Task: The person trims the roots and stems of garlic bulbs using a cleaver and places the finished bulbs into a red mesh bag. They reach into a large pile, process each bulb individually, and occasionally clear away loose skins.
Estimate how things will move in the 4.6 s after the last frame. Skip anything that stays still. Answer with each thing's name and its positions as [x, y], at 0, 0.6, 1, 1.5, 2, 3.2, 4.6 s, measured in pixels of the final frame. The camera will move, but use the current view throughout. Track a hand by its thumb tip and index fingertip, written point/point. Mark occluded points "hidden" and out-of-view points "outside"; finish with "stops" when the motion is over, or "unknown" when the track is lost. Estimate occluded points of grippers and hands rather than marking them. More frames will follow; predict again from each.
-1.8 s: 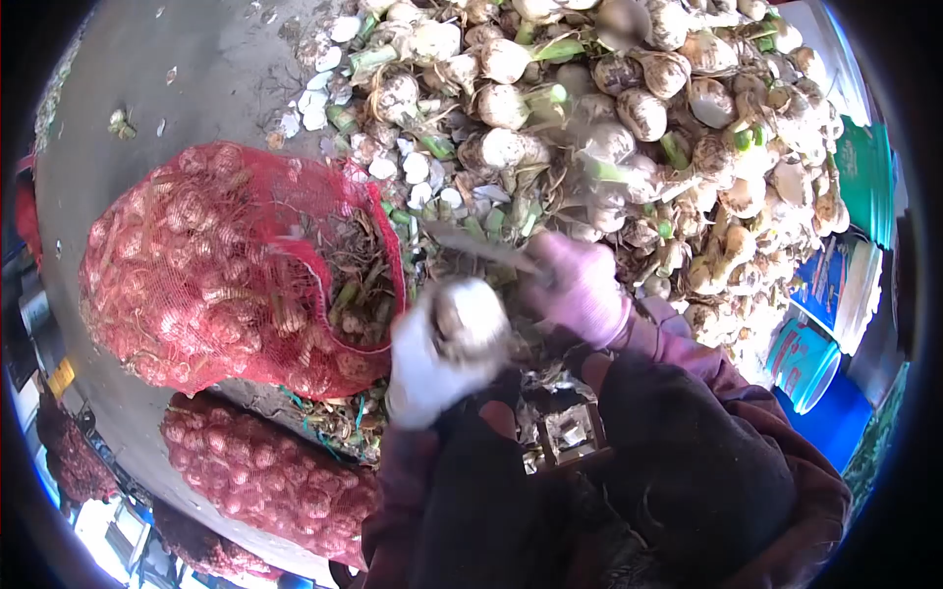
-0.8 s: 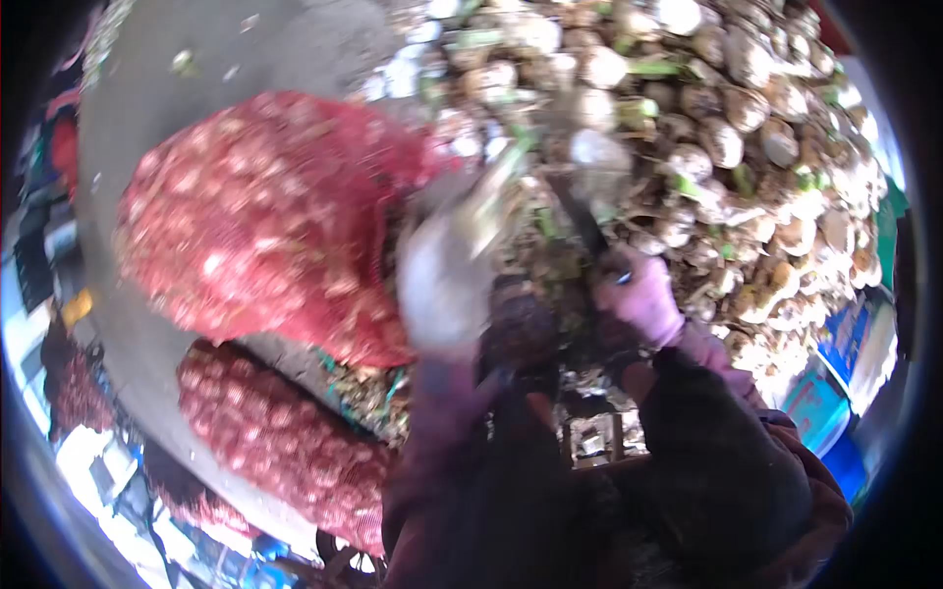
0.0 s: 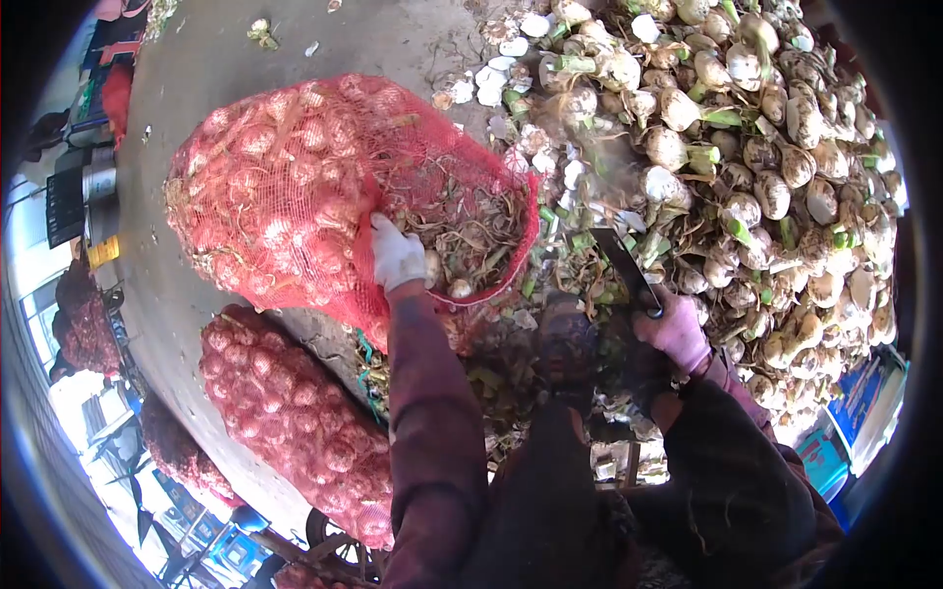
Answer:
metal cleaver: [626, 269] [646, 258] [599, 301] [598, 299] [628, 252] [649, 261] [621, 245]
open red mesh bag of garlic: [342, 199] [391, 200] stops
garlic bulb with stem: hidden [624, 273] [602, 272] [595, 279] [619, 269] hidden hidden
garlic bulb with stem: hidden hidden hidden hidden hidden [583, 264] [607, 272]
left hand: [410, 236]/[377, 223] [617, 292]/[601, 254] [568, 286]/[588, 255] [533, 282]/[586, 274] [622, 289]/[608, 235] [582, 291]/[574, 245] [620, 302]/[591, 240]
right hand: [639, 317]/[646, 297] [654, 302]/[659, 292] [646, 320]/[657, 293] [641, 307]/[654, 292] [647, 314]/[650, 304] [657, 309]/[663, 296] [633, 309]/[637, 294]

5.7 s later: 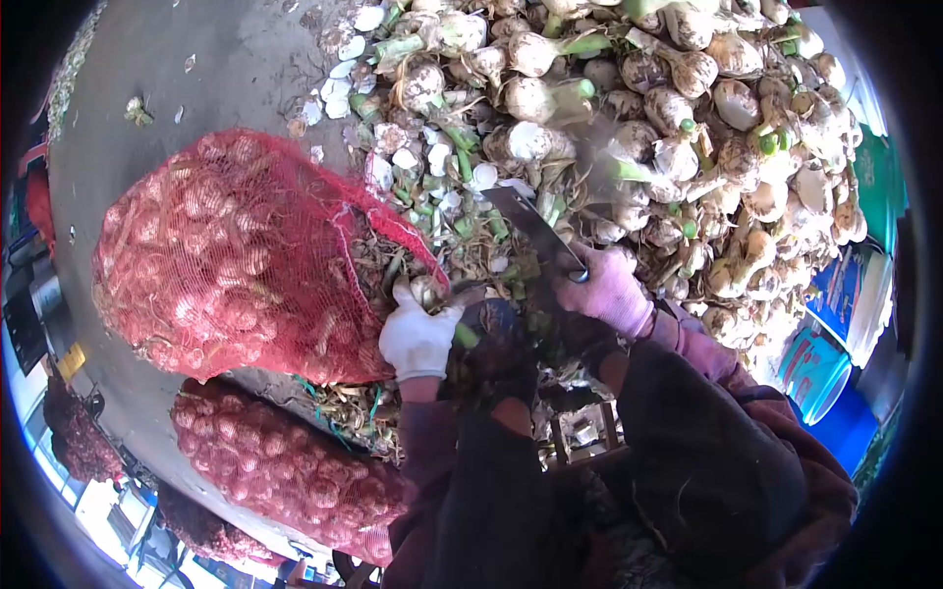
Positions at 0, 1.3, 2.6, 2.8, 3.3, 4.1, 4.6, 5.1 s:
metal cleaver: [533, 231] [504, 228] [521, 242] [504, 245] [469, 254] [511, 204] [510, 207] [467, 296]
garlic bulb with stem: [426, 292] [476, 259] hidden hidden hidden hidden hidden hidden
garlic bulb with stem: hidden hidden hidden hidden [457, 276] [526, 276] [503, 288] [481, 265]
left hand: [457, 308]/[402, 288] [510, 282]/[440, 227] [391, 293]/[368, 291] [388, 296]/[366, 294] [472, 273]/[453, 266] [445, 288]/[459, 257] [489, 316]/[486, 283] [491, 269]/[495, 248]
right hand: [559, 281]/[563, 263] [537, 290]/[536, 275] [551, 288]/[555, 270] [539, 289]/[544, 275] [521, 276]/[530, 260] [531, 295]/[527, 254] [539, 287]/[552, 275] [539, 301]/[539, 273]

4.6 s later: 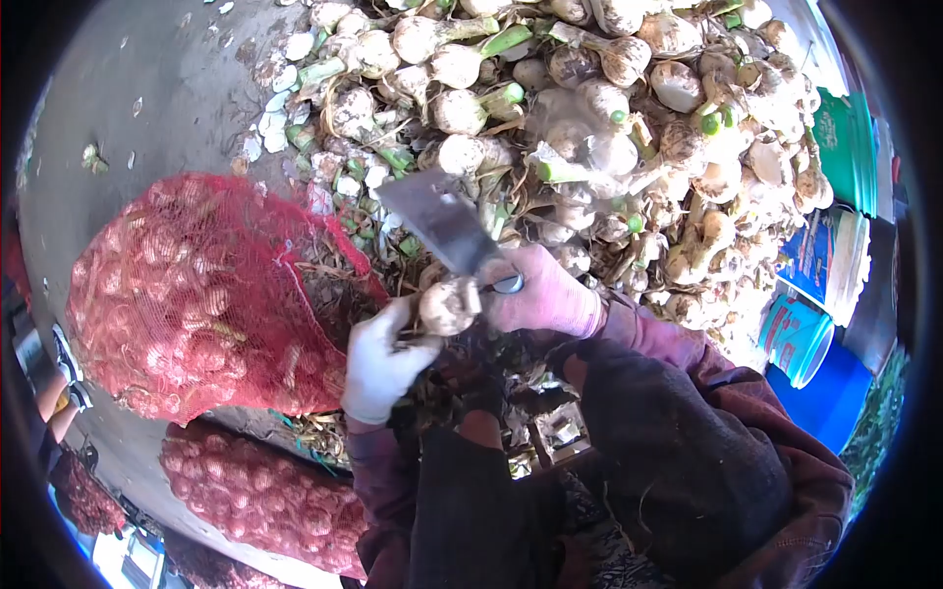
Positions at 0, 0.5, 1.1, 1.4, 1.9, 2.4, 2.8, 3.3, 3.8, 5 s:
metal cleaver: [443, 225] [412, 319] [476, 262] [472, 262] [475, 258] [477, 251] [437, 280] [488, 257] [473, 245] [403, 337]
garlic bulb with stem: [448, 306] [428, 284] [444, 359] hidden hidden hidden hidden hidden hidden hidden
large garlic bulb with thick stem: hidden hidden hidden hidden hidden [307, 324] [421, 335] [370, 312] [383, 273] [408, 300]
left hand: [437, 336]/[431, 303] [437, 287]/[441, 264] [438, 375]/[426, 316] [334, 252]/[313, 190] [374, 366]/[349, 357] [238, 380]/[236, 317] [432, 294]/[426, 281] [401, 306]/[375, 298] [366, 306]/[340, 292] [358, 310]/[400, 283]
right hand: [482, 302]/[494, 288] [485, 315]/[481, 288] [512, 281]/[513, 260] [506, 287]/[510, 267] [509, 287]/[509, 266] [505, 284]/[503, 261] [495, 293]/[498, 275] [516, 285]/[515, 264] [509, 282]/[510, 263] [466, 322]/[468, 293]

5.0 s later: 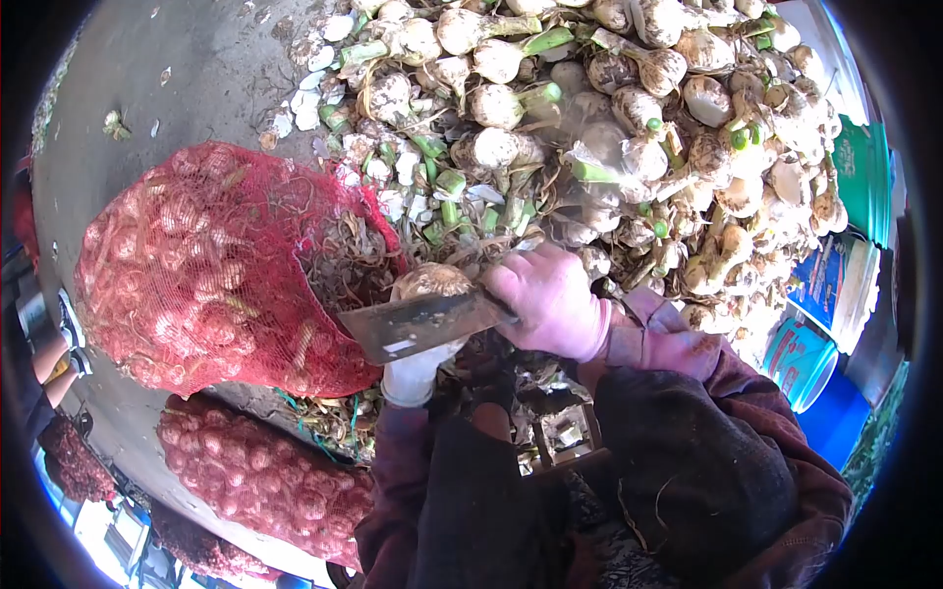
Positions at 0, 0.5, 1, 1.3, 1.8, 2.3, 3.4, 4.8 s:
metal cleaver: [426, 322] [508, 219] [505, 228] [503, 231] [504, 233] [513, 219] [486, 247] [510, 245]
open red mesh bag of garlic: [231, 272] [231, 272] [231, 272] [203, 289] [210, 282] stops
large garlic bulb with thick stem: [432, 287] [390, 259] hidden hidden hidden hidden hidden hidden
garlic bulb with stem: hidden hidden hidden hidden [313, 326] [456, 296] [443, 257] [387, 245]
left hand: [379, 293]/[425, 269] [389, 284]/[402, 231] [323, 323]/[303, 325] [303, 365]/[263, 360] [316, 330]/[292, 326] [432, 260]/[450, 239] [392, 303]/[401, 265] [457, 305]/[398, 228]
right hand: [490, 312]/[494, 283] [533, 262]/[538, 247] [527, 278]/[532, 257] [523, 277]/[530, 256] [523, 279]/[532, 260] [530, 271]/[531, 251] [520, 287]/[524, 269] [536, 274]/[538, 254]

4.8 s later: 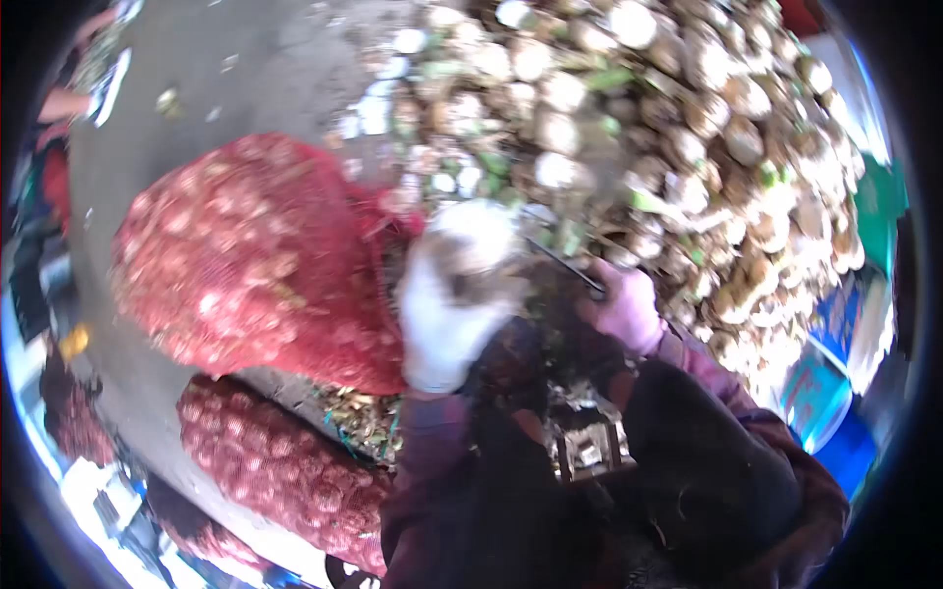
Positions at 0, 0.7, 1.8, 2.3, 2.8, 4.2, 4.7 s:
metal cleaver: [561, 262] [541, 260] stops
open red mesh bag of garlic: [262, 262] [229, 282] [229, 273] [235, 265] hidden hidden [225, 235]
left hand: [527, 304]/[483, 232] [277, 331]/[274, 358] [256, 308]/[251, 307] [235, 300]/[228, 301] unknown
right hand: [582, 290]/[585, 273] [564, 298]/[567, 279] [561, 297]/[565, 280] [563, 296]/[570, 282] stops

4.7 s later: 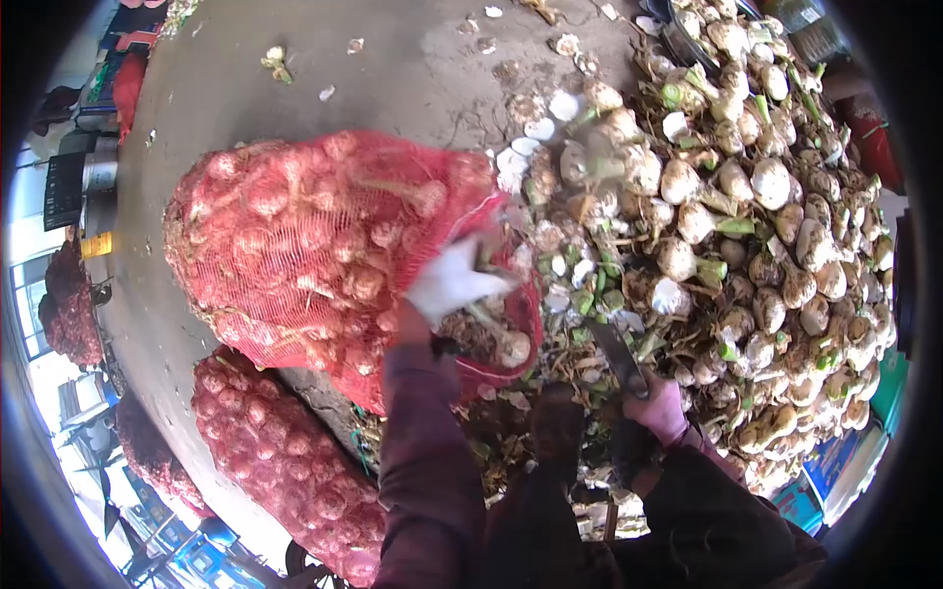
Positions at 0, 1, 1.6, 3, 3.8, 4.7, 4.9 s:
metal cleaver: [616, 356] [616, 355] [617, 356] [616, 356] [646, 370] [634, 380] [643, 374]
open red mesh bag of garlic: [342, 261] [335, 251] [336, 272] [325, 285] [403, 322] stops
garlic bulb with stem: hidden hidden hidden hidden [536, 402] [620, 404] [619, 397]
left hand: [505, 281]/[494, 254] [452, 287]/[426, 270] [402, 311]/[367, 287] [390, 384]/[352, 363] [557, 413]/[531, 375] [612, 439]/[619, 365] [615, 432]/[614, 357]
right hand: [630, 394]/[638, 387] [629, 391]/[636, 380] [627, 394]/[635, 384] [626, 393]/[633, 382] [644, 413]/[656, 402] [647, 429]/[663, 412] [652, 419]/[666, 408]

